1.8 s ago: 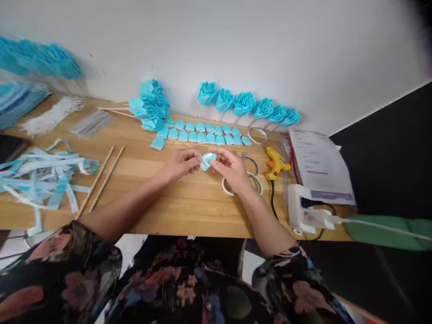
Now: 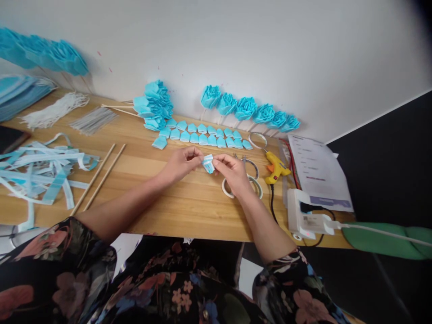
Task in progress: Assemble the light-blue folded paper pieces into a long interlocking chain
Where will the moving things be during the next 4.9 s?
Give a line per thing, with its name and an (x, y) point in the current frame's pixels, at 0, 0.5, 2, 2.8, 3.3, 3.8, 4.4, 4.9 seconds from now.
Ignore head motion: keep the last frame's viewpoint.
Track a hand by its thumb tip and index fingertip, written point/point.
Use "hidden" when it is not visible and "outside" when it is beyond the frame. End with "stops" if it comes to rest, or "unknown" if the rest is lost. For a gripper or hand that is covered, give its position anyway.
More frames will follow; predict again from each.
left hand: (205, 158)/(201, 160) (208, 163)/(205, 163) (128, 145)/(126, 148) (197, 165)/(199, 164) (201, 166)/(198, 168) (204, 165)/(204, 167) stops
right hand: (211, 160)/(210, 162) (211, 163)/(208, 164) (219, 154)/(217, 156) (209, 161)/(208, 152) (207, 163)/(205, 164) stops

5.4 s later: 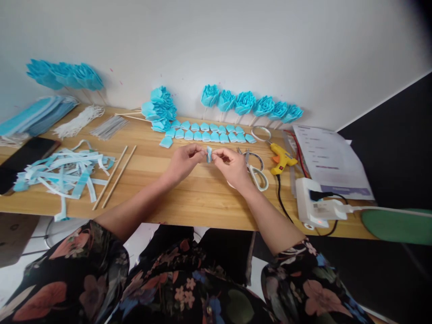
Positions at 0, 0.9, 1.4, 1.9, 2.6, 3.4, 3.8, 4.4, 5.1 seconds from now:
light-blue folded paper piece: (209, 155) (208, 159) (207, 155) (208, 153) (209, 156) (215, 147) (209, 151) (204, 158) (205, 151)
left hand: (205, 153)/(204, 157) (207, 157)/(201, 163) (204, 151)/(200, 153) (201, 151)/(198, 154) (205, 158)/(206, 159) (123, 144)/(123, 146) unknown
right hand: (212, 156)/(210, 158) (210, 158)/(213, 162) (212, 154)/(212, 158) (214, 155)/(212, 157) (211, 158)/(209, 163) (219, 147)/(220, 152) (214, 150)/(214, 155) (210, 155)/(209, 160) (212, 155)/(214, 158)

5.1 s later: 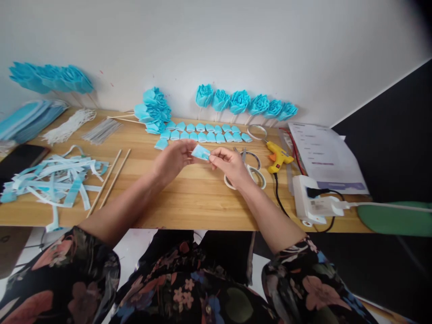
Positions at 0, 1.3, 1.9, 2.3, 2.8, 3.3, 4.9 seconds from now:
left hand: (192, 142)/(193, 148) (200, 154)/(204, 158) stops

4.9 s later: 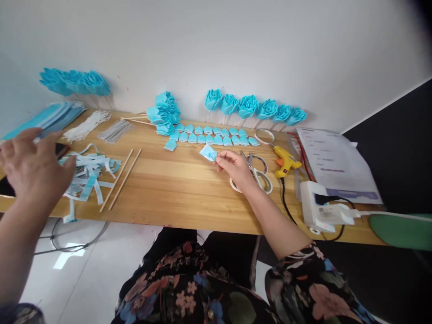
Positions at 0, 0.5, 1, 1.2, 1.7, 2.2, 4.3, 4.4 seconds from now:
light-blue folded paper piece: (209, 153) (206, 156) (205, 156) (208, 154) (212, 155) (213, 158) (199, 175) (199, 175)
thin white tape roll: (265, 136) (265, 136) (265, 136) (265, 136) (265, 136) (265, 136) (250, 120) (243, 127)
right hand: (215, 158)/(216, 161) (212, 160)/(215, 164) (211, 163)/(213, 167) (213, 161)/(214, 166) (212, 163)/(212, 166) (212, 163)/(212, 167) (261, 127)/(257, 131) (259, 131)/(255, 135)

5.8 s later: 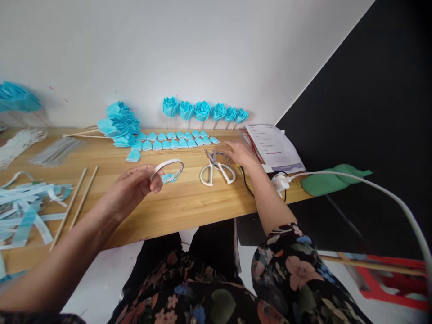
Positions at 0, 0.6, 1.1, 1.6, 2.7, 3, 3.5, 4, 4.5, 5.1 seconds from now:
thin white tape roll: (167, 171) (160, 172) (163, 167) (168, 172) (171, 172) (172, 171) (158, 162) (164, 155) (165, 159) (171, 161)
white-handled scissors: (215, 167) (215, 167) (215, 167) (215, 167) (215, 167) (215, 167) (215, 167) (213, 169) (204, 187) (187, 187)
left hand: (155, 169)/(160, 176) (148, 169)/(153, 177) (148, 166)/(155, 175) (149, 175)/(160, 179) (151, 177)/(160, 188) (152, 174)/(157, 185) (138, 158)/(146, 179) (150, 146)/(162, 168) (149, 155)/(169, 170) (160, 167)/(170, 181)
right hand: (226, 151)/(223, 143) (217, 143)/(215, 139) (193, 143)/(186, 140) (174, 166)/(168, 167) (178, 163)/(175, 162) (180, 163)/(176, 164) (218, 144)/(211, 142) (207, 174)/(216, 160) (211, 188)/(188, 187) (192, 186)/(169, 190)

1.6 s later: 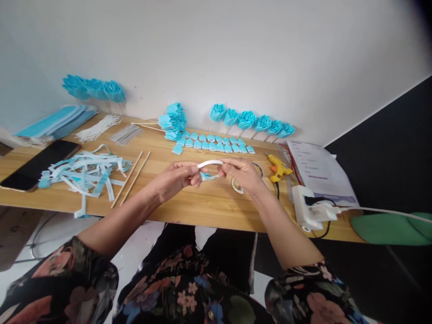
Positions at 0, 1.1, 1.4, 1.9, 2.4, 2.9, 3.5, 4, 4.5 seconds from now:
thin white tape roll: (211, 169) (214, 169) (214, 169) (204, 158) (207, 153) (208, 157) (213, 160) (220, 166) (242, 164)
white-handled scissors: (246, 182) (246, 182) (246, 182) (246, 182) (246, 177) (243, 192) (225, 187) (233, 191) (240, 205)
left hand: (199, 167)/(205, 174) (202, 169)/(204, 181) (203, 167)/(203, 178) (194, 151)/(195, 170) (203, 143)/(207, 164) (201, 150)/(210, 167) (208, 163)/(209, 178) (213, 167)/(210, 181) (242, 166)/(238, 172)
right hand: (219, 165)/(211, 164) (226, 163)/(220, 161) (226, 163)/(219, 164) (261, 154)/(253, 150) (239, 181)/(250, 169) (254, 193)/(227, 187) (235, 187)/(210, 185) (245, 188)/(220, 188) (249, 210)/(233, 195)

